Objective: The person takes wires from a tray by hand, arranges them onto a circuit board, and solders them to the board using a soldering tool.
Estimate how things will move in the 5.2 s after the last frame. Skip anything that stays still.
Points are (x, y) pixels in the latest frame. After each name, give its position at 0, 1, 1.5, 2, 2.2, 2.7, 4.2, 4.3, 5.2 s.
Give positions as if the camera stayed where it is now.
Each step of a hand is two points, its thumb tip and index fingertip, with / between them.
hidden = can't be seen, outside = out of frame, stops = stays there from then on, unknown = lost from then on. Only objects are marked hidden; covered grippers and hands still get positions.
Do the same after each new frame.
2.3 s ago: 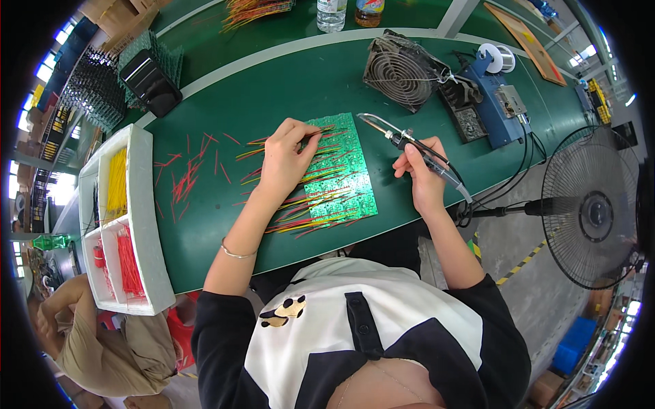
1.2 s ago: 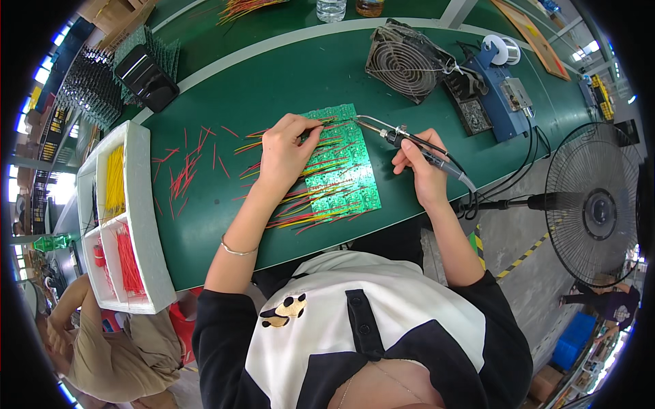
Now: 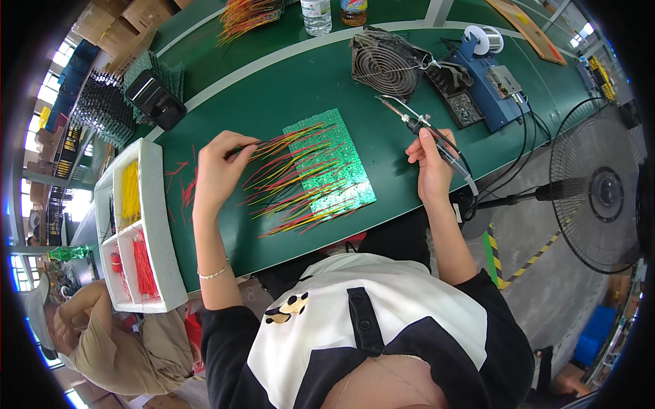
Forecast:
soldering iron with solder feeder: (426, 129) (415, 153) (407, 161) (415, 155) (426, 144) (431, 141) (413, 178) (413, 178) (426, 128)
bunch of black wires: (236, 150) (318, 158) (317, 160) (319, 160) (318, 159) (239, 172) (336, 172) (336, 172) (331, 156)
left hand: (256, 145)/(259, 139) (326, 153)/(326, 147) (326, 154)/(326, 148) (328, 154)/(327, 149) (327, 154)/(325, 148) (256, 168)/(257, 161) (335, 178)/(338, 167) (335, 178)/(338, 167) (325, 159)/(330, 147)
right hand: (426, 130)/(426, 135) (410, 152)/(413, 155) (399, 159)/(405, 161) (413, 153)/(415, 157) (425, 144)/(424, 148) (431, 140)/(430, 144) (410, 177)/(417, 180) (410, 177)/(417, 181) (425, 125)/(427, 129)

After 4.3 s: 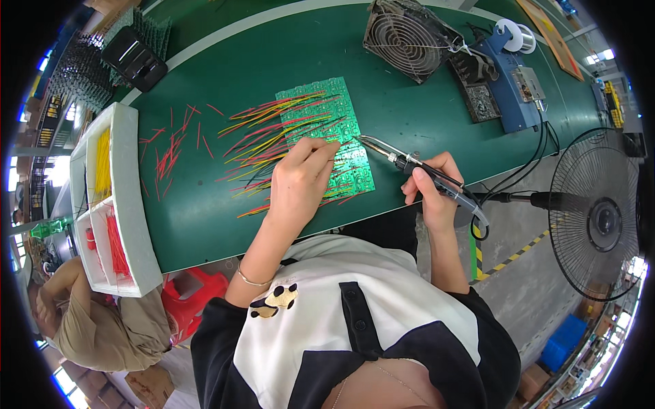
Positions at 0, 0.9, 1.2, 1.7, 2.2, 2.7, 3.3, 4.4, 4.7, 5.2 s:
soldering iron with solder feeder: (420, 170) (443, 116) (445, 119) (443, 126) (432, 163) (426, 175) (424, 175) (445, 122) (442, 127) (430, 168)
green circuit board panel with wires: (326, 139) (326, 139) (326, 139) (326, 139) (326, 139) (326, 139) (326, 139) (318, 115) stops
bunch of black wires: (334, 150) (329, 131) hidden hidden hidden hidden hidden hidden (318, 168) (317, 175)
left hand: (331, 157)/(336, 145) (322, 134)/(330, 121) (309, 157)/(315, 137) (324, 170)/(320, 171) (325, 159)/(327, 155) (324, 162)/(328, 159) (324, 163)/(328, 158) (334, 173)/(335, 163) (331, 171)/(335, 165) (329, 177)/(335, 167)
right hand: (417, 168)/(423, 173) (443, 113)/(443, 118) (446, 116)/(446, 122) (443, 123)/(443, 128) (435, 161)/(437, 165) (425, 173)/(430, 175) (423, 170)/(427, 174) (442, 120)/(446, 123) (443, 128)/(446, 130) (430, 169)/(435, 169)

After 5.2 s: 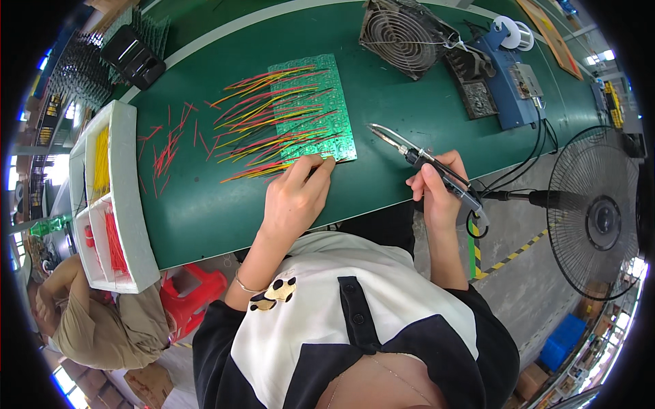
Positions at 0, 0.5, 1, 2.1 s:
soldering iron with solder feeder: (426, 164) (417, 177) (427, 176) (450, 133)
left hand: (324, 173)/(330, 162) (324, 170)/(331, 159) (326, 172)/(332, 161) (224, 181)/(200, 157)
right hand: (425, 165)/(431, 165) (418, 177)/(425, 178) (429, 175)/(435, 178) (456, 131)/(454, 141)

